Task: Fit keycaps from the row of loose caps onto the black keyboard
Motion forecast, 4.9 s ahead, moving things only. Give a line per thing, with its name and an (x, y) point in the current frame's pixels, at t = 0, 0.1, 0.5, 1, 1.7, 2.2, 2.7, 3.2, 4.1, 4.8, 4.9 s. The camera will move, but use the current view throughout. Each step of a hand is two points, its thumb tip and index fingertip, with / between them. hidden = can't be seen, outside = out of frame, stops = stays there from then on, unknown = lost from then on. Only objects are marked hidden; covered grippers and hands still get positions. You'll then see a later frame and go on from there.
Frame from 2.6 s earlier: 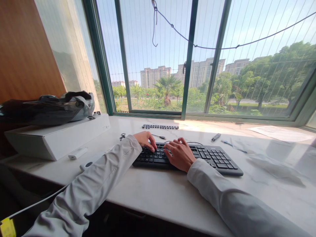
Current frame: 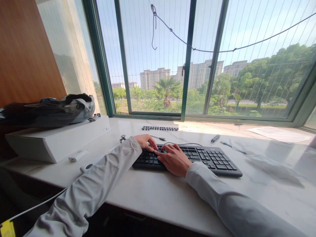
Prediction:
left hand: (154, 152)/(157, 149) (155, 152)/(158, 149) (155, 152)/(157, 148) (155, 151)/(157, 148) (156, 153)/(156, 150) (156, 154)/(154, 149) (155, 154)/(153, 148) (155, 154)/(153, 148) (145, 137)/(145, 136) (150, 130)/(149, 130) (150, 130)/(149, 130)
right hand: (159, 157)/(154, 153) (159, 157)/(155, 153) (160, 157)/(155, 152) (160, 157)/(156, 153) (159, 157)/(154, 152) (159, 157)/(154, 152) (157, 157)/(155, 154) (156, 154)/(158, 158) (160, 151)/(159, 151) (160, 151)/(163, 153) (160, 152)/(164, 153)

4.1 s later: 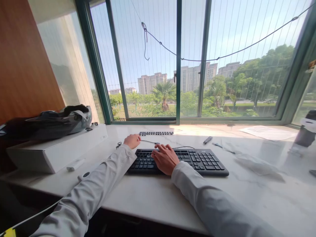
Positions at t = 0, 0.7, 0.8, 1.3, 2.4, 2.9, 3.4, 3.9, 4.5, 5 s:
black keycap: hidden hidden hidden hidden (159, 145) (157, 145) (156, 146) (152, 144) (145, 154) (145, 156)
left hand: (140, 142)/(141, 141) (146, 136)/(145, 136) (146, 135)/(145, 136) (151, 133)/(151, 135) (157, 148)/(161, 143) (156, 147)/(158, 144) (156, 147)/(158, 144) (152, 146)/(154, 143) (145, 156)/(147, 153) (144, 157)/(147, 154)
right hand: (152, 155)/(152, 156) (152, 156)/(156, 157) (152, 157)/(156, 157) (156, 151)/(159, 153) (160, 147)/(161, 146) (160, 147)/(160, 148) (160, 149)/(160, 148) (158, 151)/(159, 151) (154, 155)/(155, 155) (148, 163)/(147, 159)

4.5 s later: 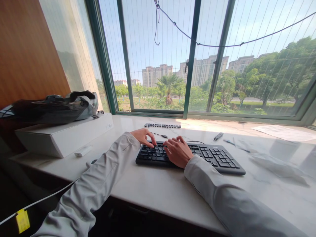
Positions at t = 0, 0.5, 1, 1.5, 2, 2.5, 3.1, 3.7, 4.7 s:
left hand: (154, 147)/(156, 145) (153, 149)/(155, 146) (154, 150)/(155, 147) (153, 150)/(155, 147) (153, 150)/(155, 147) (152, 150)/(154, 147) (143, 134)/(142, 133) (149, 127)/(149, 127) (170, 135)/(169, 135)
right hand: (164, 147)/(164, 147) (158, 155)/(156, 151) (155, 156)/(153, 150) (154, 156)/(153, 150) (154, 156)/(154, 151) (154, 155)/(153, 150) (155, 152)/(157, 151) (160, 150)/(163, 150) (173, 138)/(173, 139)

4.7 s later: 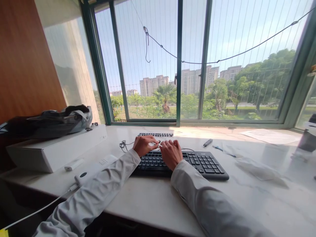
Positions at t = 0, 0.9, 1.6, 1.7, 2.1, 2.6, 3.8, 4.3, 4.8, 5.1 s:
black keycap: (159, 143) (160, 144) (141, 154) (141, 155) (141, 157) hidden (140, 158) (139, 157) hidden hidden
left hand: (158, 143)/(158, 144) (159, 147)/(160, 140) (141, 154)/(144, 152) (140, 157)/(143, 154) (139, 159)/(142, 156) unknown
right hand: (161, 146)/(162, 148) (162, 146)/(162, 148) (148, 156)/(150, 159) (145, 159)/(148, 161) (143, 162)/(146, 164) (144, 162)/(145, 164) (143, 165)/(140, 159) stops

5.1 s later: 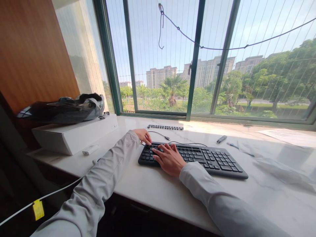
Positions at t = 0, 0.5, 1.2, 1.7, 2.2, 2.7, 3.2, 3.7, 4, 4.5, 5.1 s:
black keycap: hidden hidden hidden hidden (160, 129) (165, 136) (148, 143) (147, 147) stops
left hand: (151, 146)/(150, 143) (145, 136)/(144, 134) (152, 128)/(145, 127) (150, 128)/(145, 125) (161, 132)/(161, 126) (165, 139)/(165, 134) (148, 144)/(150, 142) (147, 148)/(148, 146) stops
right hand: (155, 156)/(152, 149) (153, 157)/(153, 149) (158, 152)/(160, 149) (159, 151)/(163, 151) (165, 146)/(165, 144) (169, 144)/(167, 137) (160, 151)/(157, 146) (160, 152)/(158, 150) stops

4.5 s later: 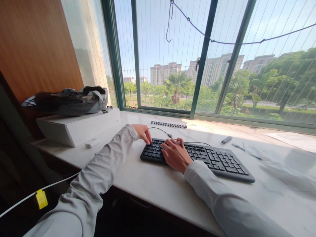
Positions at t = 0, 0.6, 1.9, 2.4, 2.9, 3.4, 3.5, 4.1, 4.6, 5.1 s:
right hand: (163, 149)/(161, 148) (163, 149)/(161, 148) (151, 149)/(151, 147) (150, 149)/(151, 148) (150, 148)/(151, 149) (150, 147)/(152, 150) (150, 147)/(153, 151) (151, 147)/(153, 150) (152, 146)/(151, 146) (152, 147)/(151, 146)

